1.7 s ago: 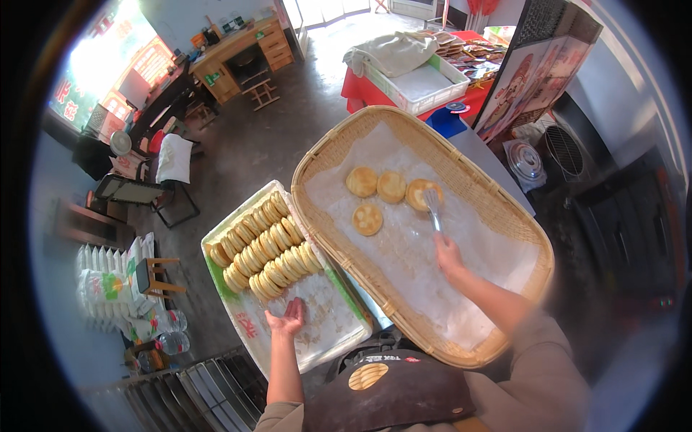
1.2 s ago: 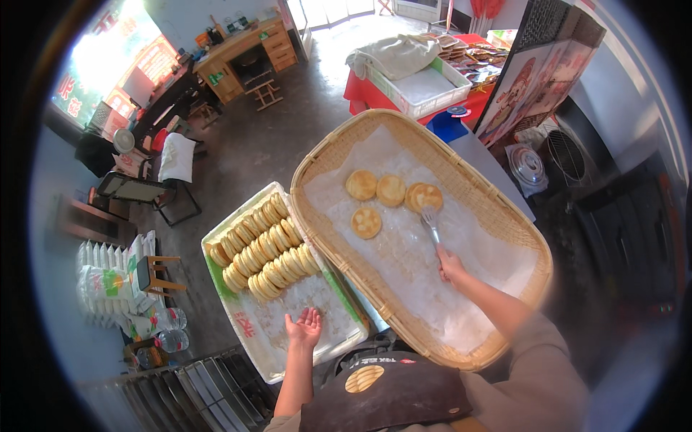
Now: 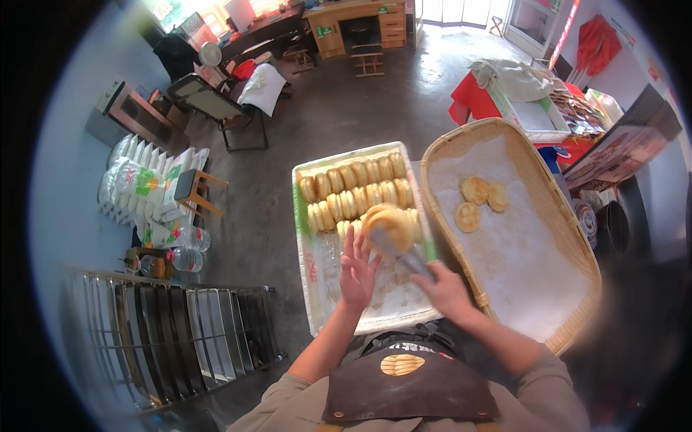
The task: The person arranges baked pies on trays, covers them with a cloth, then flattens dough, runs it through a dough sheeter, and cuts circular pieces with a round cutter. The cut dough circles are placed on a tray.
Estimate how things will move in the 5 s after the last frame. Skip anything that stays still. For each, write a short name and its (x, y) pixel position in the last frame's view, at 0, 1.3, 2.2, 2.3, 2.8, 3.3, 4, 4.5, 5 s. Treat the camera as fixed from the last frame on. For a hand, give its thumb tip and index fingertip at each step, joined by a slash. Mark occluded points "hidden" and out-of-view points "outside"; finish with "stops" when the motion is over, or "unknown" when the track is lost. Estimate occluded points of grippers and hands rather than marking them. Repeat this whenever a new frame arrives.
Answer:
metal tongs: (404, 255) (471, 240) (336, 248) (337, 249) (370, 251) (479, 236) (498, 211) (512, 199) (506, 197)
stack of round baked pies: (389, 229) (342, 239) (336, 239) (336, 239) (336, 239) (336, 239) hidden hidden hidden
round baked pie: (468, 217) (467, 214) (301, 237) (303, 237) (317, 244) stops
small bunch of round baked pies: (484, 193) (484, 193) (484, 193) (484, 193) (484, 193) (484, 193) (499, 193) (484, 200) (483, 207)
left hand: (341, 257)/(353, 232) (313, 238)/(325, 235) (335, 249)/(336, 244) (332, 252)/(334, 246) (321, 253)/(330, 243) (312, 265)/(323, 267) (407, 237)/(404, 225) (485, 197)/(469, 186) (472, 209)/(473, 204)
right hand: (415, 278)/(427, 269) (478, 251)/(468, 262) (345, 264)/(358, 261) (344, 266)/(357, 261) (380, 275)/(393, 264) (485, 240)/(477, 249) (498, 223)/(489, 232) (505, 214)/(508, 217) (496, 232)/(508, 220)

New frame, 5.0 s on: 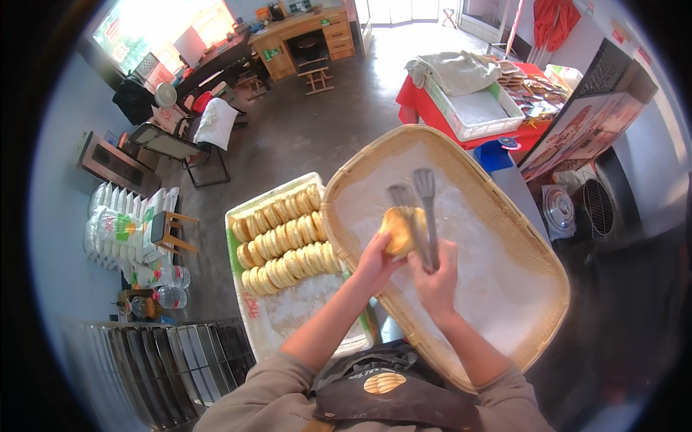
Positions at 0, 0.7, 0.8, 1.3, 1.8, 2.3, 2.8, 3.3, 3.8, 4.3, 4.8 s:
metal tongs: (419, 219) (413, 299) (456, 307) (474, 323) (568, 307) (542, 404) outside (423, 376) (399, 348) (453, 340) (200, 256)
paper-lined wicker basket: (449, 254) (449, 254) (448, 251) (449, 252) (448, 255) (480, 312) (430, 418) (375, 336) (369, 333) (348, 360) hidden
small bunch of round baked pies: (401, 230) (352, 284) (351, 284) (341, 278) (334, 287) stops
left hand: (389, 235)/(396, 226) (349, 287)/(363, 288) (344, 286)/(358, 290) (335, 279)/(326, 276) (336, 300)/(329, 293) (431, 368)/(429, 360) (385, 421)/(387, 412) (333, 351)/(330, 342) (307, 400)/(304, 395) (266, 387)/(266, 384) (189, 277)/(198, 270)
right hand: (410, 261)/(426, 244) (405, 336)/(421, 329) (438, 339)/(455, 335) (463, 352)/(476, 350) (544, 329)/(552, 330) (505, 412)/(517, 408) outside (397, 382)/(405, 382) (384, 353)/(390, 358) (418, 356)/(431, 354) (196, 284)/(212, 272)

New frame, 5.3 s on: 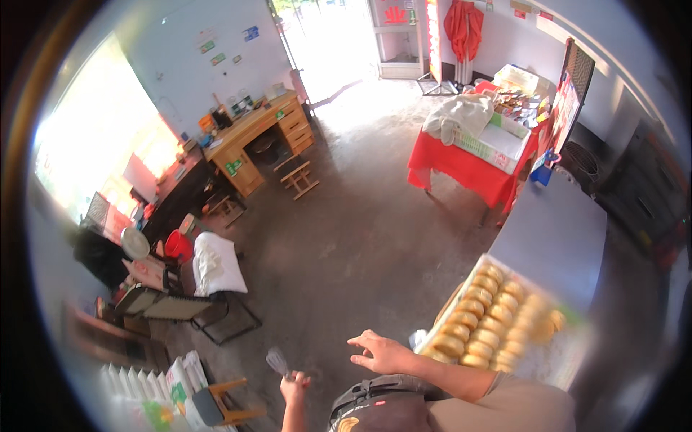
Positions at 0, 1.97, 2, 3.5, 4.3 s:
metal tongs: (281, 366) (178, 252) (173, 243) (417, 124) (498, 204)
cream cloth: (209, 262) (185, 238) (181, 233) (401, 285) (540, 321)
left hand: (302, 375)/(299, 376) (185, 246)/(186, 248) (181, 238)/(182, 240) (411, 160)/(420, 159) (488, 241)/(490, 232)
right hand: (354, 360)/(352, 343) (286, 231)/(291, 228) (284, 232)/(289, 228) outside outside

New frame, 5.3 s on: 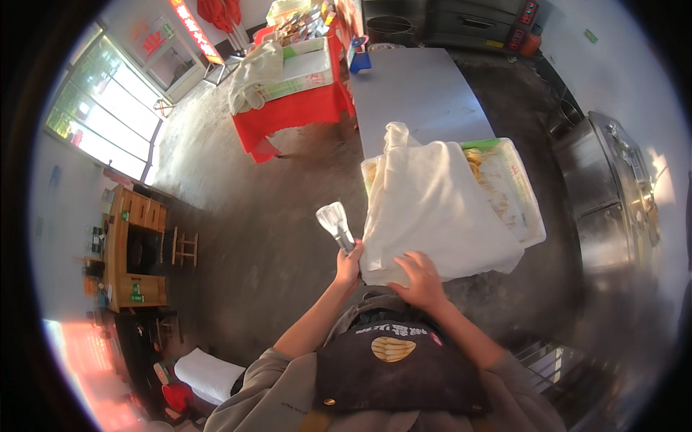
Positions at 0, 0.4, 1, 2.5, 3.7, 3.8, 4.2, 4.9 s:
metal tongs: (338, 229) (350, 227) (333, 211) outside (355, 196) (367, 196) (405, 212) (410, 236)
cream cloth: (432, 211) (436, 209) (454, 194) (564, 129) (444, 212) (444, 212) (448, 210) (431, 205)
left hand: (362, 244)/(361, 242) (370, 243)/(372, 240) (351, 235)/(354, 219) outside (360, 217)/(352, 218) (367, 220)/(354, 220) (397, 235)/(377, 216) (459, 175)/(441, 163)
right hand: (399, 281)/(406, 261) (391, 251)/(392, 249) (547, 161)/(540, 152) (629, 269)/(623, 254) (538, 249)/(536, 252) (535, 238)/(534, 240) (539, 239)/(539, 246) (448, 246)/(449, 226)

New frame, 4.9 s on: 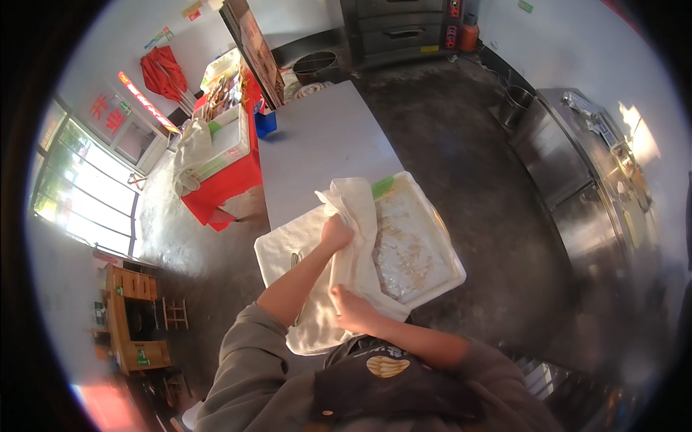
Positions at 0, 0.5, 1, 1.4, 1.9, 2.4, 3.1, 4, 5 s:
white and green plastic tray: (368, 259) (368, 259) (368, 259) (368, 259) (353, 257) (351, 265) hidden hidden hidden
cream cloth: (335, 265) (325, 272) (314, 273) (321, 279) (321, 279) (321, 279) hidden hidden hidden
rectangular dough sheet: hidden hidden hidden hidden hidden hidden (642, 200) (646, 205) (642, 215)
left hand: (355, 229)/(340, 219) (293, 254)/(274, 239) (316, 297)/(291, 290) (311, 315)/(286, 316) (318, 328)/(319, 327) (305, 338)/(312, 322) (434, 138)/(433, 143) (542, 109)/(541, 109) (623, 183)/(622, 187)
right hand: (332, 314)/(334, 292) (341, 349)/(334, 328) (367, 369)/(341, 344) (394, 329)/(377, 317) (422, 230)/(420, 231) (437, 243)/(430, 250) (543, 184)/(541, 190) (623, 217)/(626, 215) (631, 196)/(635, 198)

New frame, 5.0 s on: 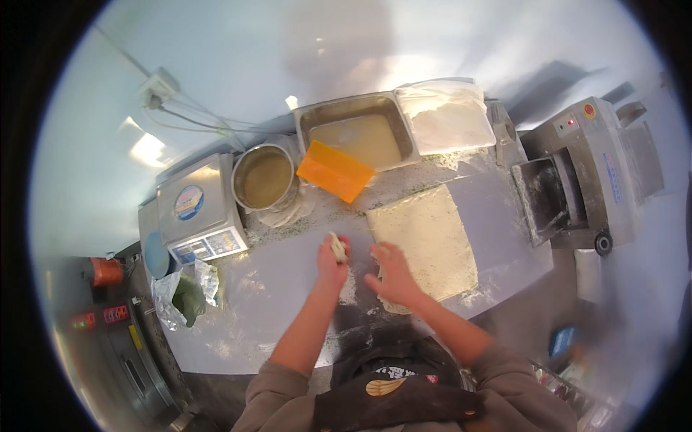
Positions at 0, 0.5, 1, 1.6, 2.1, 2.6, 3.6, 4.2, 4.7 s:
small dough scrap: (337, 247) (329, 209) stops
left hand: (327, 234)/(333, 232) (368, 255)/(345, 237) (341, 263)/(310, 250) (335, 259)/(306, 250) (382, 243)/(357, 227) (393, 265)/(367, 251) (431, 284)/(425, 254) (407, 278)/(377, 269) (381, 310)/(353, 316)
right hand: (371, 273)/(376, 246) (406, 229)/(400, 203) (417, 236)/(410, 211) (453, 167)/(453, 152) (443, 140)/(442, 134) (449, 203)/(443, 192) (437, 273)/(432, 248) (435, 287)/(428, 262) (404, 299)/(389, 281)

